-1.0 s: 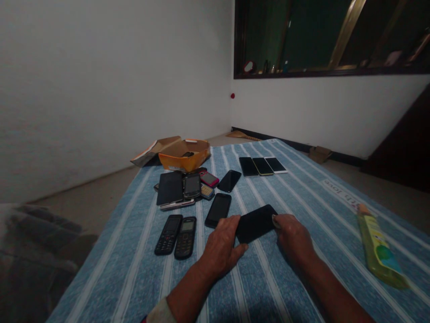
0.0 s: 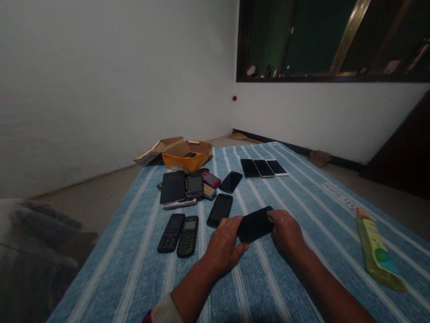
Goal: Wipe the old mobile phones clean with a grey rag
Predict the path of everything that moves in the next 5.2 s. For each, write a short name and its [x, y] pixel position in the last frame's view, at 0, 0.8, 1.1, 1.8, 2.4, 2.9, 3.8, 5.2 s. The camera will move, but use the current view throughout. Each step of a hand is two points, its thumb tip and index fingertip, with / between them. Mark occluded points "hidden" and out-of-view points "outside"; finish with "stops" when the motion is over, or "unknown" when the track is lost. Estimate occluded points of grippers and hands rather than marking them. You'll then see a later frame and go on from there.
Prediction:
large black smartphone: [257, 224] [256, 225] [256, 227] [253, 229] [265, 219] [266, 220] [263, 220] [267, 217]
small grey rag: [270, 216] [264, 210] [265, 213] [255, 214] [241, 222] hidden hidden hidden
left hand: [242, 246]/[245, 220] [244, 247]/[246, 222] [244, 248]/[245, 222] [244, 248]/[243, 219] [242, 248]/[236, 210] [240, 246]/[234, 210] [240, 241]/[234, 207] [242, 243]/[236, 211]
right hand: [278, 223]/[267, 221] [273, 215]/[263, 212] [274, 216]/[263, 214] [263, 217]/[254, 217] [246, 221]/[239, 224] [241, 225]/[233, 227] [238, 228]/[230, 231] [243, 221]/[236, 224]

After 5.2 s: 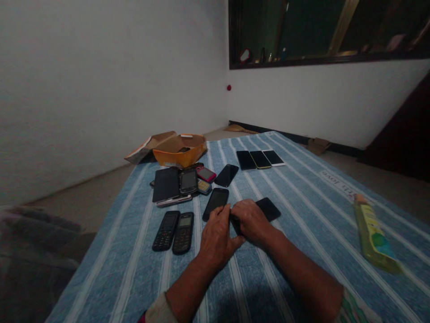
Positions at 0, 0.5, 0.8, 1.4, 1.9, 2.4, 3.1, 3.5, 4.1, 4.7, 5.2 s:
large black smartphone: [263, 209] [252, 217] stops
small grey rag: hidden [260, 199] [267, 197] [270, 203] hidden hidden [257, 221] [240, 232] [238, 246] [235, 250] [236, 245]
left hand: [238, 236]/[231, 205] [238, 237]/[231, 208] [238, 237]/[233, 209] [238, 235]/[237, 213] [239, 235]/[238, 216] [238, 238]/[239, 216] [238, 242]/[238, 214] [235, 241]/[240, 214] [234, 247]/[239, 211] [232, 248]/[237, 211] [237, 254]/[237, 212]
right hand: [239, 215]/[232, 218] [265, 201]/[257, 202] [273, 199]/[264, 199] [277, 208]/[269, 208] [278, 216]/[272, 219] [255, 231]/[252, 235] [267, 229]/[258, 231] [243, 241]/[237, 249] [243, 246]/[233, 248] [241, 246]/[235, 255] [251, 238]/[246, 241]

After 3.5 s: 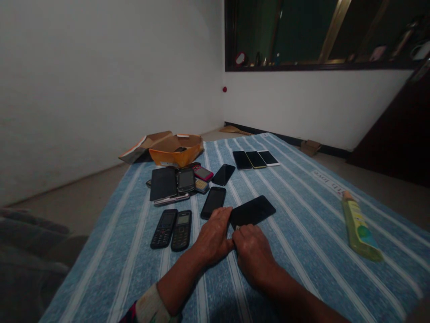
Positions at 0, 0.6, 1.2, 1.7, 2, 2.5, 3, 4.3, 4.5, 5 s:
small grey rag: [237, 229] [235, 242] [232, 246] [233, 241] [234, 239] [235, 235] [240, 232] [240, 235] [240, 235] [243, 233]
left hand: [233, 237]/[237, 211] [232, 244]/[236, 209] [230, 244]/[234, 209] [234, 250]/[234, 210] [235, 251]/[234, 213] [232, 245]/[234, 215] [229, 249]/[232, 214] [230, 249]/[230, 215] [232, 245]/[232, 214] [232, 243]/[231, 214]
right hand: [241, 238]/[235, 245] [240, 242]/[230, 245] [238, 242]/[233, 251] [248, 234]/[243, 237] [258, 228]/[252, 232] [240, 244]/[235, 248] [244, 239]/[240, 245] [243, 232]/[242, 238] [241, 236]/[241, 239] [247, 232]/[245, 236]

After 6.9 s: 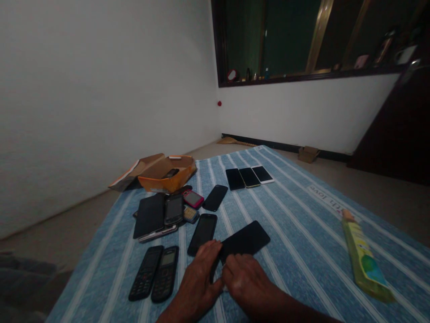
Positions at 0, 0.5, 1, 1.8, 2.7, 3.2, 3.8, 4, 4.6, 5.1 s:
small grey rag: [226, 275] [227, 268] [226, 269] [247, 259] [255, 246] [260, 242] [262, 239] [255, 242] [252, 243] [251, 243]
right hand: [236, 278]/[230, 281] [239, 277]/[231, 281] [238, 277]/[229, 281] [252, 253]/[248, 257] [262, 239]/[258, 247] [267, 236]/[261, 242] [269, 233]/[264, 238] [264, 237]/[257, 242] [262, 243]/[251, 247] [262, 247]/[251, 250]

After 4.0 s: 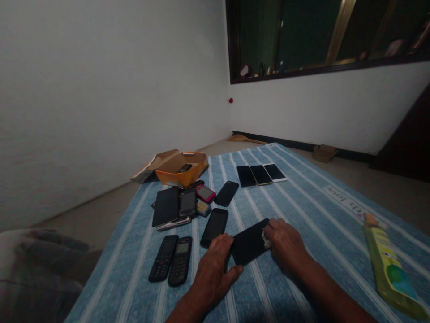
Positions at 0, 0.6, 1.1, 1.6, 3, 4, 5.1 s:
small grey rag: [266, 238] [262, 238] [261, 239] [259, 237] [255, 225] [268, 218] [268, 220]
left hand: [236, 267]/[235, 239] [238, 267]/[235, 238] [240, 267]/[236, 238] [239, 266]/[239, 238] [236, 257]/[241, 240] [238, 261]/[242, 242] [238, 262]/[242, 243]
right hand: [275, 233]/[268, 238] [273, 239]/[261, 242] [273, 244]/[261, 245] [269, 239]/[258, 238] [264, 230]/[253, 226] [275, 221]/[265, 220] [276, 221]/[266, 221]

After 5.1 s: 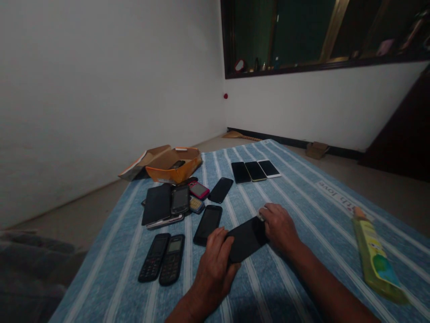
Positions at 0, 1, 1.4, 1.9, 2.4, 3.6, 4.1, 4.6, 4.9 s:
large black smartphone: [247, 239] [245, 251] [244, 253] [245, 251] [244, 251] [237, 246] [246, 238] [237, 243] [247, 237]
small grey rag: [261, 216] [239, 236] [240, 238] [242, 237] [241, 238] [235, 236] [249, 224] [239, 233] [252, 222]
left hand: [232, 259]/[235, 240] [237, 259]/[242, 244] [239, 260]/[242, 243] [234, 257]/[238, 235] [233, 256]/[237, 235] [230, 250]/[231, 229] stops
right hand: [270, 217]/[260, 218] [246, 235]/[237, 240] [247, 236]/[235, 239] [247, 237]/[237, 238] [248, 238]/[237, 240] [240, 235]/[232, 236] [256, 223]/[251, 228] [246, 234]/[238, 235] [258, 224]/[252, 226]

